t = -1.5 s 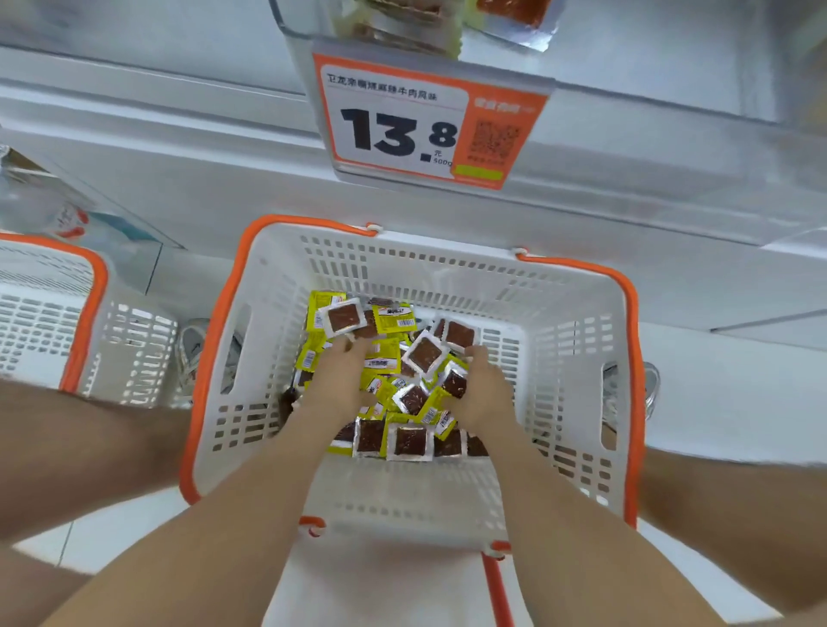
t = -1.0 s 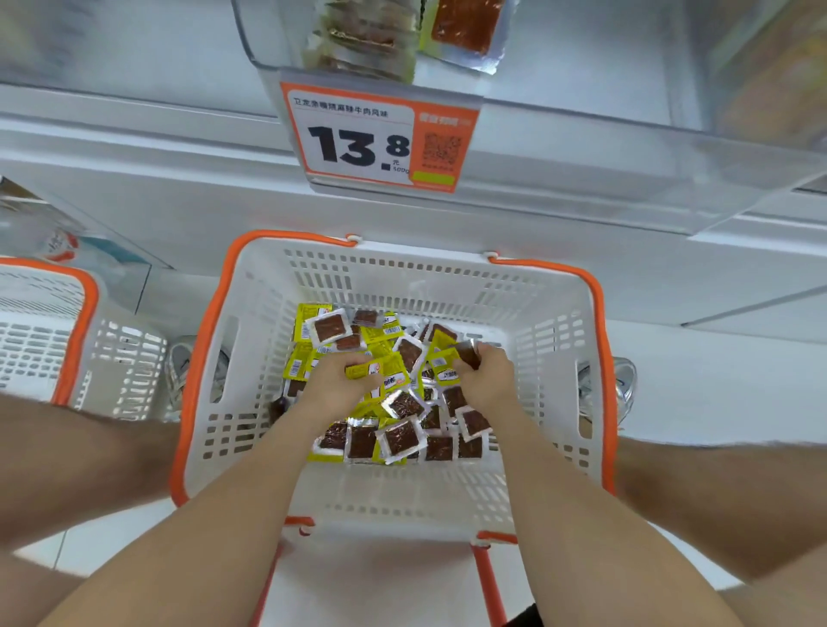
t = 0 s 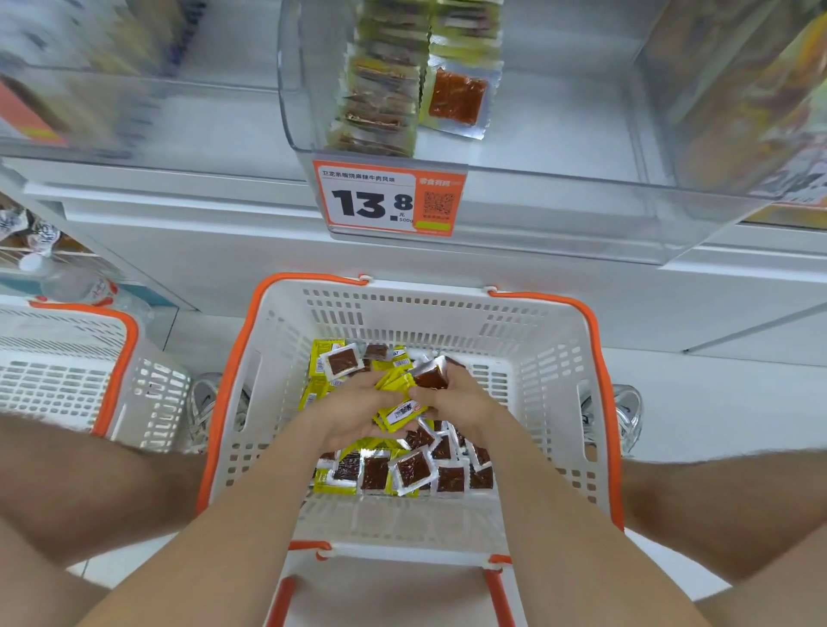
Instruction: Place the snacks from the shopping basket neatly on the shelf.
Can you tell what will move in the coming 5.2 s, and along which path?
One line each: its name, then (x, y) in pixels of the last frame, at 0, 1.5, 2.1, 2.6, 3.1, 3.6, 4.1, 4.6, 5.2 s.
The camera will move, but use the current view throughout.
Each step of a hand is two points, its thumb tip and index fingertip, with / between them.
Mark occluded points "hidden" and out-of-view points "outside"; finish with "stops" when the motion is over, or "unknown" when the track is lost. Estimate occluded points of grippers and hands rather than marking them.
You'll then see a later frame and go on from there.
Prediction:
stack of yellow snack packets: (398, 398) (344, 374) (341, 393) (346, 393) (362, 369) (363, 374) (327, 381) (329, 402) (334, 396)
left hand: (407, 396)/(412, 389) (358, 385)/(358, 367) (340, 362)/(349, 359) (342, 366)/(358, 366) (369, 369)/(365, 347) (378, 358)/(374, 349) (342, 370)/(336, 372) (339, 373)/(341, 382) (331, 358)/(349, 359)
right hand: (411, 391)/(413, 383) (403, 395)/(391, 370) (383, 399)/(383, 369) (391, 376)/(387, 368) (418, 392)/(393, 370) (378, 366)/(384, 367) (376, 397)/(373, 388) (361, 404)/(383, 363) (377, 368)/(375, 365)

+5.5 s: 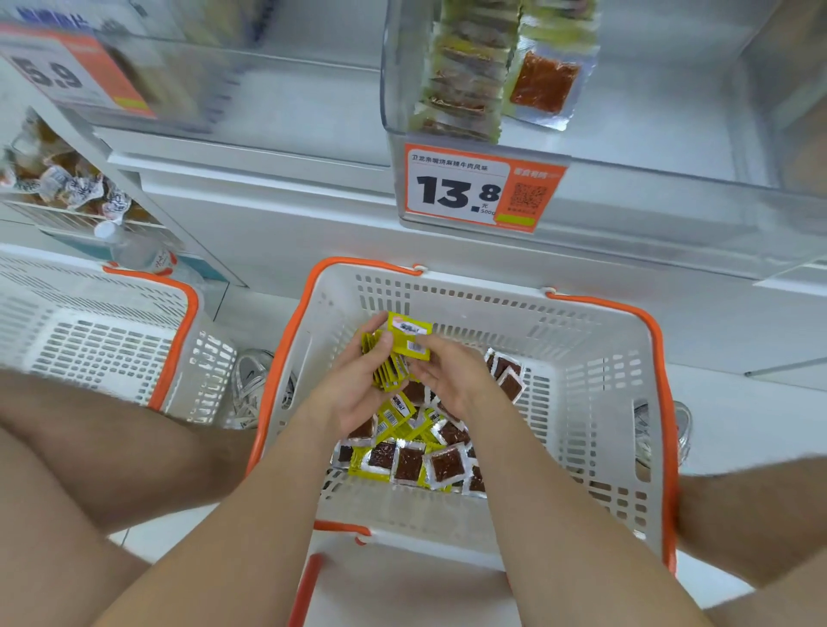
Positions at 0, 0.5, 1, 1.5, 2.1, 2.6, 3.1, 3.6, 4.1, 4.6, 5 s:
stack of yellow snack packets: (392, 354) (364, 356) (401, 357) (433, 330) (478, 219) (593, 54) (557, 41) (527, 75) (570, 66) (530, 111) (535, 108)
left hand: (392, 336)/(395, 320) (374, 337)/(369, 327) (395, 325)/(398, 339) (459, 304)/(461, 309) (774, 236)/outside outside outside outside outside/(556, 41) (558, 121)/(494, 163) (568, 118)/(497, 163)
right hand: (413, 343)/(413, 345) (402, 386)/(421, 393) (441, 351)/(430, 342) (463, 356)/(477, 382) (565, 284)/(580, 99) outside (699, 20)/(642, 13) (569, 65)/outside (609, 50)/outside (533, 122)/(582, 51) (544, 95)/(602, 60)

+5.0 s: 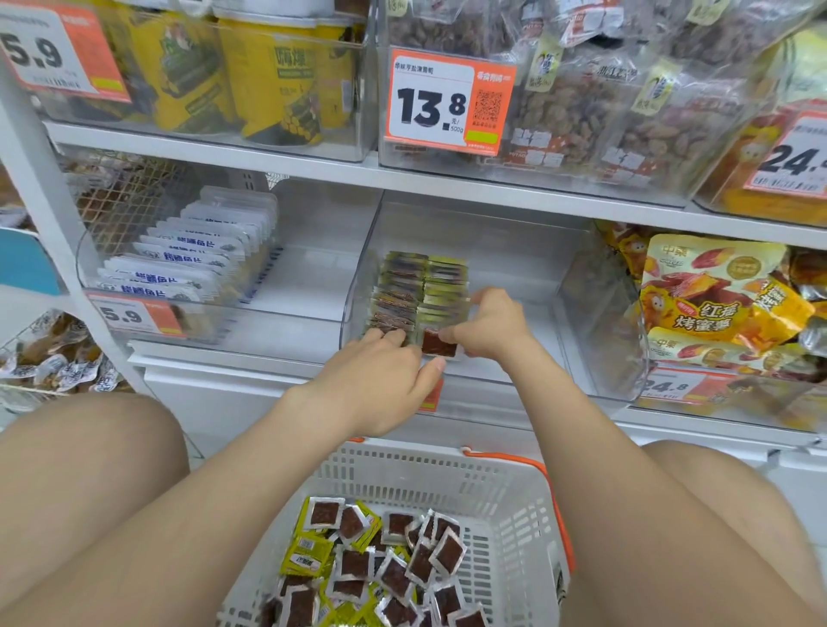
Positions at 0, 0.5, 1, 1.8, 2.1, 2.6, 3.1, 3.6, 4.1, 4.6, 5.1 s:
stack of yellow snack packets: hidden hidden hidden hidden (413, 554) (444, 563) (441, 547) (418, 515) (393, 489) (404, 466) (424, 455)
left hand: (439, 356)/(410, 370) (411, 361)/(418, 361) (331, 531)/(321, 544) (373, 568)/(388, 540) (376, 567)/(390, 532) (381, 607)/(384, 575) (401, 615)/(395, 594) (398, 512)/(398, 513) (394, 484)/(406, 473) (405, 502)/(415, 433) (426, 444)/(444, 403)
right hand: (436, 332)/(463, 317) (473, 305)/(473, 295) (441, 550)/(437, 556) (409, 585)/(437, 515) (409, 592)/(409, 522) (427, 572)/(444, 559) (432, 567)/(443, 558) (424, 533)/(431, 510) (416, 535)/(392, 478) (421, 472)/(433, 411) (481, 429)/(451, 394)

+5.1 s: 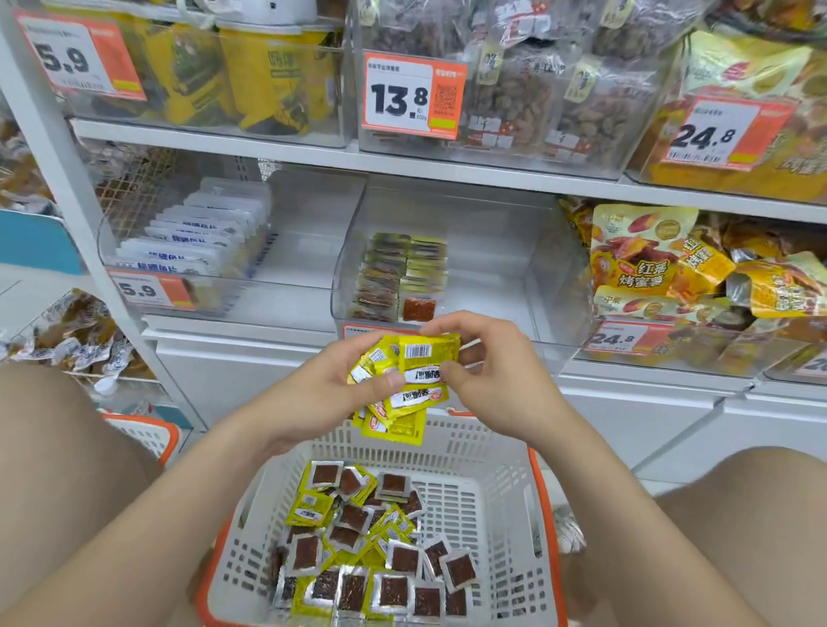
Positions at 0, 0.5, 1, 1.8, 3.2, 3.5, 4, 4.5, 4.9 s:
stack of yellow snack packets: (402, 385) (413, 380) (415, 376) (420, 349) (404, 354) (394, 349) (409, 395) (382, 374) (396, 358)
left hand: (402, 374)/(418, 344) (391, 391)/(417, 355) (413, 399)/(417, 355) (390, 357)/(392, 341) (397, 358)/(405, 342) (394, 361)/(390, 324) (401, 341)/(434, 360) (401, 387)/(412, 346) (400, 386)/(422, 302)
right hand: (449, 366)/(423, 336) (434, 378)/(436, 347) (424, 377)/(424, 325) (448, 335)/(448, 322) (390, 365)/(392, 337) (400, 371)/(393, 325) (390, 454)/(415, 355) (417, 419)/(406, 328) (403, 375)/(382, 360)

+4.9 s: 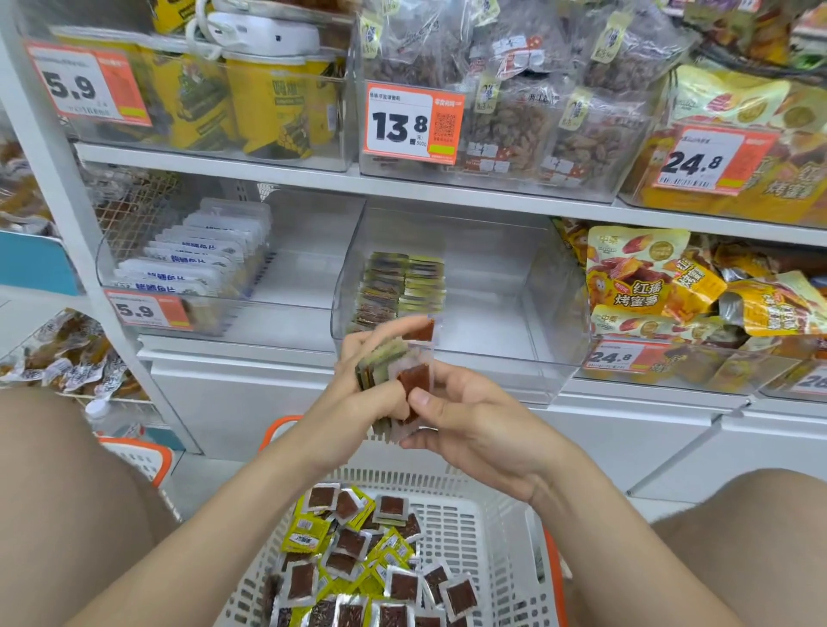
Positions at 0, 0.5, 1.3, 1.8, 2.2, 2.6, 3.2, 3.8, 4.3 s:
stack of yellow snack packets: (397, 379) (434, 319) (420, 331) stops
stack of yellow snack packets: hidden hidden hidden hidden hidden hidden hidden (391, 514) (373, 511)
left hand: (403, 409)/(424, 324) (378, 381)/(396, 345) (382, 392)/(398, 343) (327, 513)/(323, 512) (331, 520)/(343, 478) (341, 546)/(338, 524) (306, 534)/(318, 502) (339, 554)/(338, 527) (356, 501)/(359, 504)
right hand: (405, 397)/(384, 382) (434, 333)/(434, 301) (433, 342)/(457, 335) (391, 482)/(388, 485) (434, 544)/(431, 543) (392, 526)/(370, 489) (353, 532)/(368, 497) (390, 518)/(404, 503) (388, 519)/(384, 506)

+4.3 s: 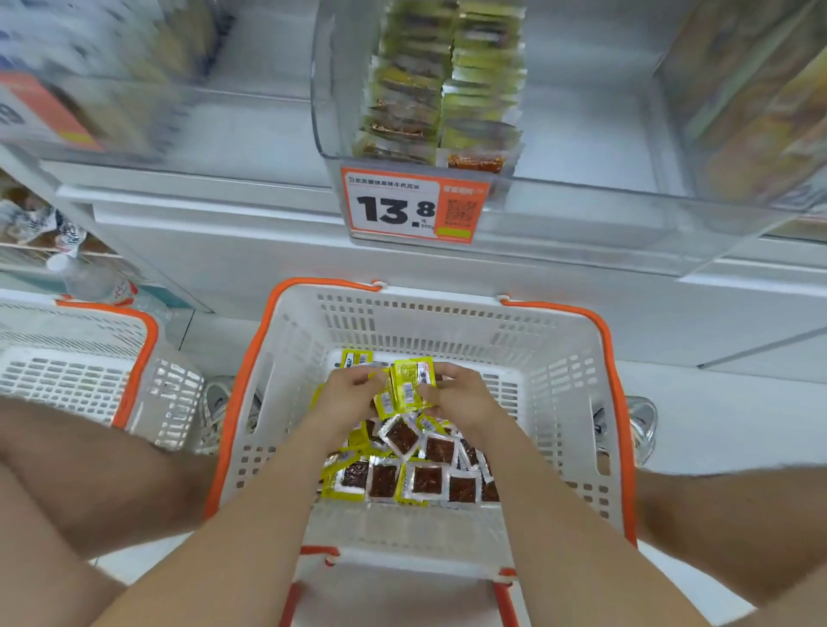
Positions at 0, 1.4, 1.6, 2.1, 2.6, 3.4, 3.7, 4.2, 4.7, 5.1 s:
stack of yellow snack packets: (404, 385) (355, 404) (359, 399) (415, 364) (417, 317) (470, 238) (492, 244) (489, 241) (474, 222) (454, 291)
left hand: (384, 374)/(388, 376) (366, 398)/(361, 388) (359, 398)/(364, 383) (383, 353)/(397, 335) (396, 313)/(419, 270) (434, 219)/(440, 140) (501, 201)/(519, 152) (420, 188)/(440, 168) (418, 142)/(451, 105) (502, 246)/(509, 211)
right hand: (423, 395)/(418, 381) (420, 429)/(422, 421) (421, 426)/(426, 421) (455, 340)/(448, 344) (463, 302)/(451, 306) (573, 206)/(556, 205) (519, 232)/(504, 257) (569, 205)/(634, 130) (577, 191)/(603, 170) (482, 274)/(483, 206)

